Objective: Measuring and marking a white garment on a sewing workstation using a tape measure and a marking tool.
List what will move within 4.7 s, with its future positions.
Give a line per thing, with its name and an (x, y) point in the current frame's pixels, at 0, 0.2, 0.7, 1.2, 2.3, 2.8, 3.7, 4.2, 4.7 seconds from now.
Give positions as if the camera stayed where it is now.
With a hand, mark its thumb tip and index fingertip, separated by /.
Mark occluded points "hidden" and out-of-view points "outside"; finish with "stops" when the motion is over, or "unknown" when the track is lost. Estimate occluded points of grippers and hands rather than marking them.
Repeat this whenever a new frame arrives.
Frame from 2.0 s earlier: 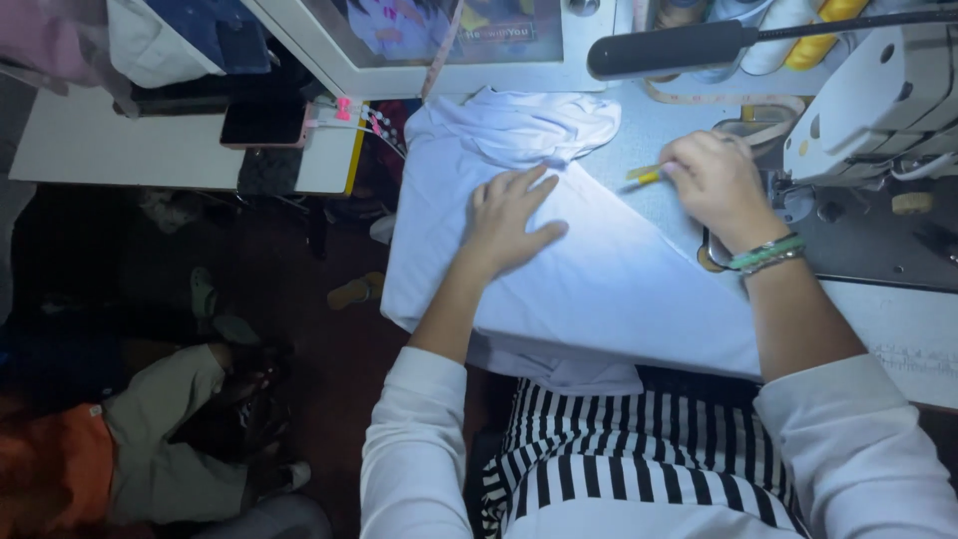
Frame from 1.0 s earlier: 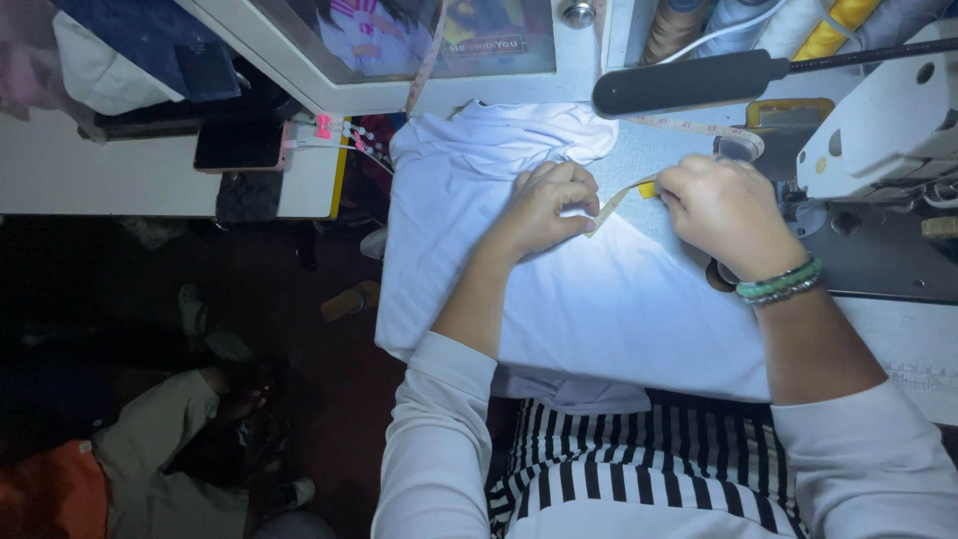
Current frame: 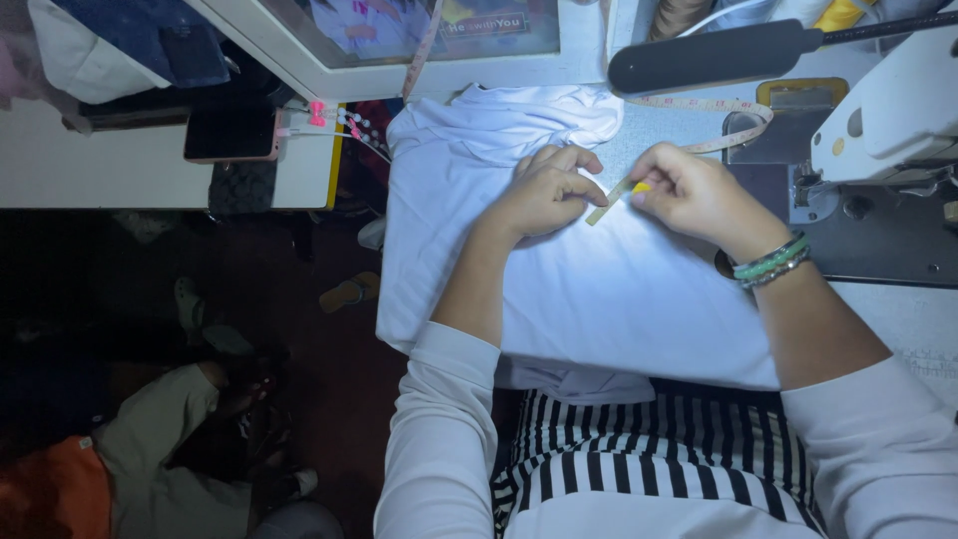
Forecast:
white garment: (561, 273) (561, 273) (561, 273) (561, 273) (550, 262) (548, 262) (563, 292) (554, 272) (562, 276)
tape measure: (718, 106) (713, 110) (694, 112) (693, 118) (708, 109) (716, 109) (742, 131) (782, 178) (754, 248)
yellow tailor's chalk: (641, 187) (605, 212) (590, 219) hidden (568, 192) (572, 203) (647, 142) stops
left hand: (581, 210)/(603, 209) (574, 218)/(601, 208) (571, 221)/(600, 212) (571, 223)/(601, 209) (544, 178)/(539, 154) (540, 176)/(541, 154) (593, 237)/(586, 185) (555, 185)/(566, 152) (496, 169)/(508, 152)
right hand: (637, 199)/(637, 182) (602, 223)/(602, 206) (591, 223)/(590, 222) (599, 226)/(594, 229) (569, 197)/(565, 187) (577, 203)/(570, 197) (662, 230)/(653, 227) (715, 296)/(710, 300) (818, 332)/(832, 325)

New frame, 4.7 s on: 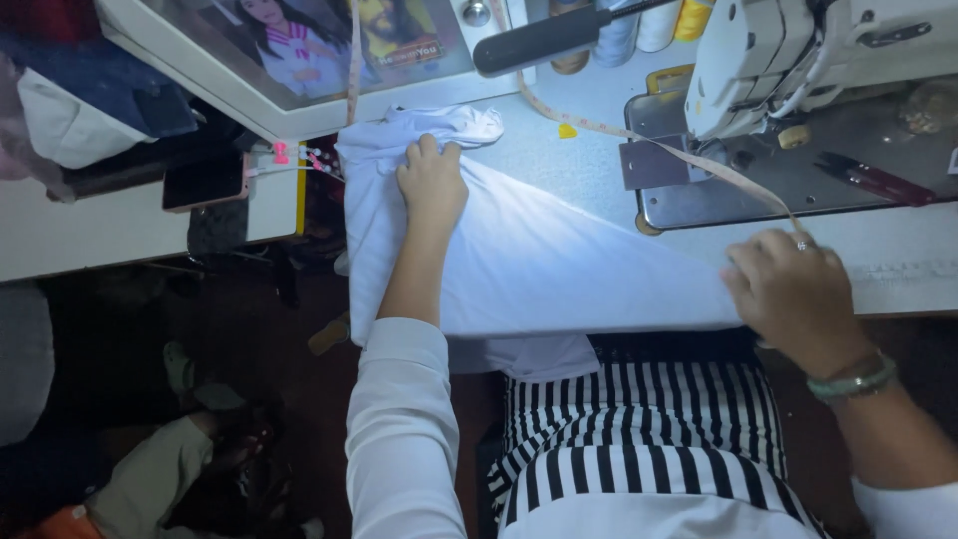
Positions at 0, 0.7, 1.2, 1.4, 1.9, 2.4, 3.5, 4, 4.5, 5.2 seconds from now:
white garment: (516, 262) (385, 369) (309, 416) (289, 430) (161, 451) (205, 438) outside (551, 377) (546, 356) (545, 251)
left hand: (443, 176)/(452, 160) (180, 337)/(179, 339) (126, 427)/(122, 429) (104, 458)/(95, 466) outside outside outside (250, 290)/(227, 270) (267, 285)/(268, 283) (508, 244)/(502, 198)
right hand: (729, 262)/(740, 256) (609, 323)/(602, 321) (497, 287)/(504, 293) (480, 316)/(477, 312) (387, 404)/(364, 343) (439, 280)/(416, 262) (579, 189)/(584, 177) unknown

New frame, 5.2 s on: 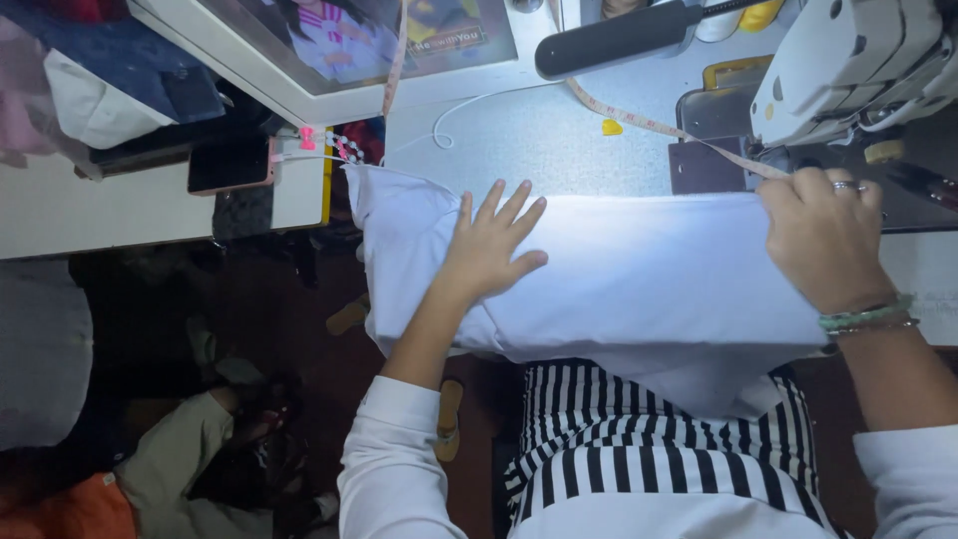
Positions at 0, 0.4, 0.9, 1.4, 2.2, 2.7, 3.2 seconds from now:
white garment: (606, 277) (582, 279) stops
tape measure: (696, 141) (696, 141) (696, 141) (696, 141) (691, 126) (665, 121) (617, 106)
left hand: (544, 246)/(539, 196) (568, 267)/(553, 204) (461, 249)/(427, 222) (464, 246)/(437, 207) (698, 280)/(668, 209) (636, 282)/(614, 228) (521, 200)/(522, 177)
right hand: (779, 196)/(767, 200) (552, 270)/(565, 215) (713, 275)/(739, 205) (711, 272)/(731, 204) (777, 230)/(771, 232) (731, 226)/(725, 230) (558, 189)/(564, 186)

